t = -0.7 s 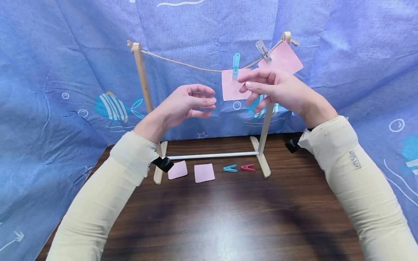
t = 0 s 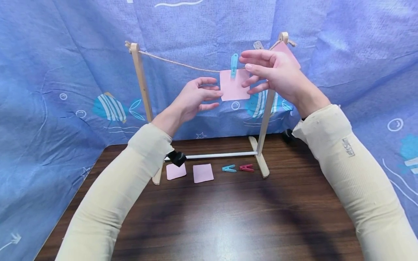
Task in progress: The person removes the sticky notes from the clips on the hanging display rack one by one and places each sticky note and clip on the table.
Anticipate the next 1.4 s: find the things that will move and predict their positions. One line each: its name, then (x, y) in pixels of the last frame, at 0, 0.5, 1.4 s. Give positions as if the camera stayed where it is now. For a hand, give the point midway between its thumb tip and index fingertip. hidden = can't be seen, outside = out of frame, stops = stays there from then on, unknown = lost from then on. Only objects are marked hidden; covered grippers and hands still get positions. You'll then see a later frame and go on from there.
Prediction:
left hand: (220, 85) (224, 86) (228, 87)
right hand: (244, 60) (240, 59) (235, 54)

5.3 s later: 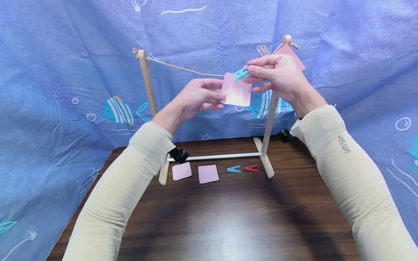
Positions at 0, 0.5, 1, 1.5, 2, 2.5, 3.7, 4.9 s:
pink sticky note: (236, 90) (238, 84) (234, 100) (218, 119) (204, 137) (195, 154) (179, 183) (175, 192)
light blue clothespin: (242, 73) (244, 63) (243, 81) (242, 102) (247, 126) (249, 146) (252, 170) (256, 179)
left hand: (227, 90) (228, 84) (222, 100) (206, 117) (193, 135) (188, 153) (175, 179) (168, 186)
right hand: (248, 66) (254, 55) (253, 74) (251, 97) (254, 122) (256, 146) (257, 171) (262, 181)

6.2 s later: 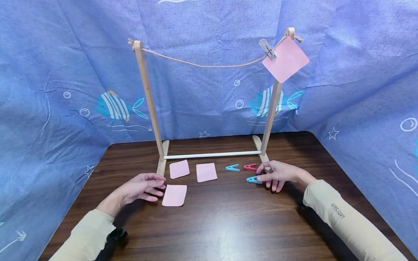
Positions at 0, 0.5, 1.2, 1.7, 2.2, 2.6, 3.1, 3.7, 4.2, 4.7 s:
pink sticky note: (285, 60) (285, 60) (285, 60) (285, 60) (285, 60) (285, 60) (285, 60) (285, 60) (285, 60) (280, 70)
left hand: (162, 183) (166, 182) (166, 179) (173, 168) (188, 152) (205, 134) (213, 107) (217, 95) (221, 94) (223, 98)
right hand: (259, 178) (260, 176) (259, 170) (257, 162) (253, 146) (251, 128) (259, 91) (272, 53) (270, 46) (264, 42)

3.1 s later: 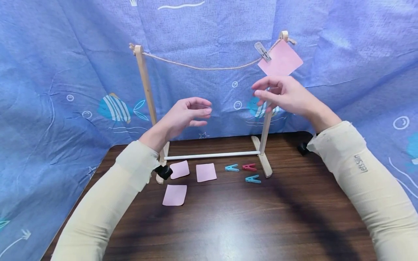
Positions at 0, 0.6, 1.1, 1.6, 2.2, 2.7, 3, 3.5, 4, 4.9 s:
pink sticky note: (280, 60) (280, 60) (280, 60) (274, 71) (263, 74) (255, 73) (256, 74) (258, 72) (255, 72) (254, 71)
gray clothespin: (263, 52) (263, 52) (260, 49) (259, 52) (264, 53) (266, 52) (267, 54) (268, 52) (268, 53) (269, 60)
left hand: (211, 108) (215, 96) (219, 95) (220, 99) (232, 91) (243, 78) (246, 78) (245, 76) stops
right hand: (255, 92) (266, 56) (264, 48) (259, 45) (265, 46) (275, 43) (277, 47) (279, 44) (272, 49) (277, 61)

